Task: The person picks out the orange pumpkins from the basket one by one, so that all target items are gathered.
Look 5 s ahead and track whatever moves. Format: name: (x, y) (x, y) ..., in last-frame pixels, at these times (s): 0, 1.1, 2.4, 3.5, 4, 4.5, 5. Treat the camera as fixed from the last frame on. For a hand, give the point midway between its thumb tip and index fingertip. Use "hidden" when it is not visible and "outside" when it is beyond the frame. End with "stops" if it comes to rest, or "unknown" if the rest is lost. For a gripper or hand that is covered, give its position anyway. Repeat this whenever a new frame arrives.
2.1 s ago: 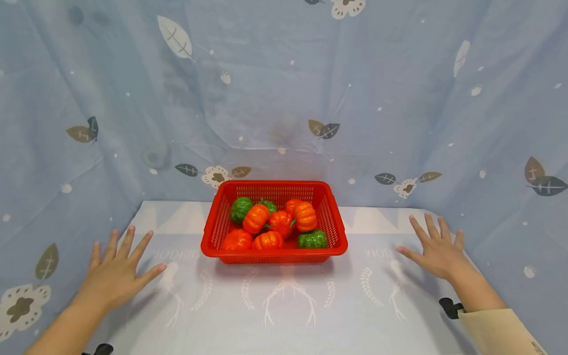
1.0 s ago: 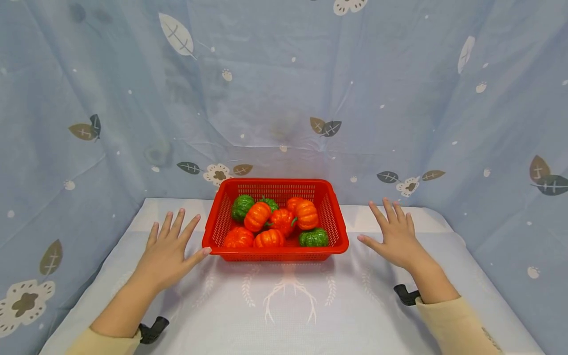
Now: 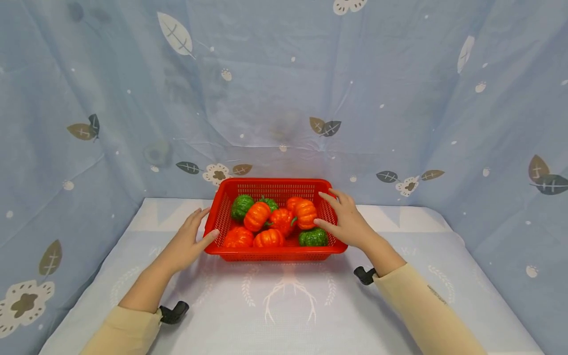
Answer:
small orange pumpkin: (305, 214) (304, 213) (334, 206) (357, 207) (356, 209) stops
right hand: (315, 208) (295, 210) (330, 202) (359, 203) (358, 204) (362, 206) (363, 209)

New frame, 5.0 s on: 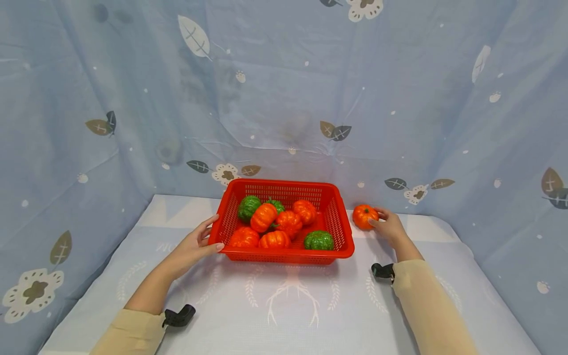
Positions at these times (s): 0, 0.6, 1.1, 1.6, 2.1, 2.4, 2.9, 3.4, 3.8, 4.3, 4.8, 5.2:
small orange pumpkin: (289, 224) (289, 224) (289, 224) (289, 224) (289, 224) (289, 224) (286, 223) (290, 226) (290, 226) (297, 219) (320, 211) (353, 208)
right hand: (370, 215) (374, 209) (363, 209) (328, 209) (297, 212) (286, 215) (282, 214) (286, 217) (286, 217) (297, 209) (321, 207) (356, 209)

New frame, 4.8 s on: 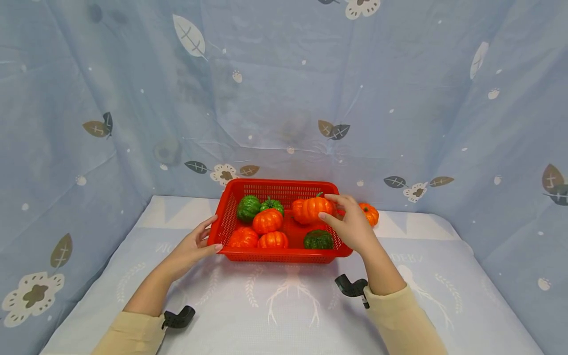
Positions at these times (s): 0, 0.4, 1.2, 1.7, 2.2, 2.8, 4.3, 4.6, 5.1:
small orange pumpkin: (319, 210) (352, 207) (402, 211) (397, 214) (394, 221) stops
right hand: (320, 206) (355, 208) (405, 211) (400, 213) (397, 216) (397, 221) (386, 218) (370, 214) (333, 206)

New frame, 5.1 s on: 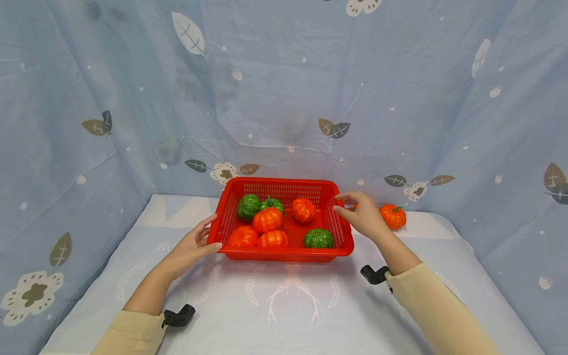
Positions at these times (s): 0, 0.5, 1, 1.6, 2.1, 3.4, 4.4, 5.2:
small orange pumpkin: (304, 210) (304, 210) (304, 209) (304, 212) (305, 213) (364, 214) (429, 225) (428, 221)
right hand: (333, 205) (309, 207) (299, 206) (298, 209) (299, 210) (362, 214) (428, 222) (431, 220)

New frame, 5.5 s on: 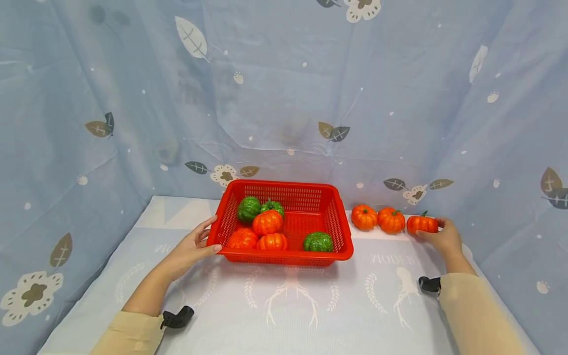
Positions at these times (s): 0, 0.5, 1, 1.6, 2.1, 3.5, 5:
right hand: (428, 225) (429, 227) (426, 227) (428, 227) (432, 225) (344, 218) (268, 217)

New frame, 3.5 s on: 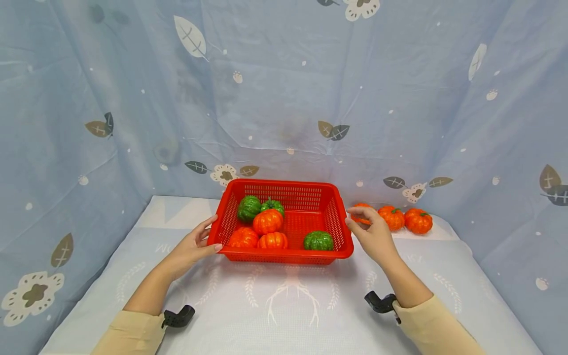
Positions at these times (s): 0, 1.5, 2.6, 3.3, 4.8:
small orange pumpkin: (267, 222) (267, 221) (273, 213) (319, 203) (382, 237)
right hand: (344, 216) (269, 217) (272, 209) (315, 199) (377, 229)

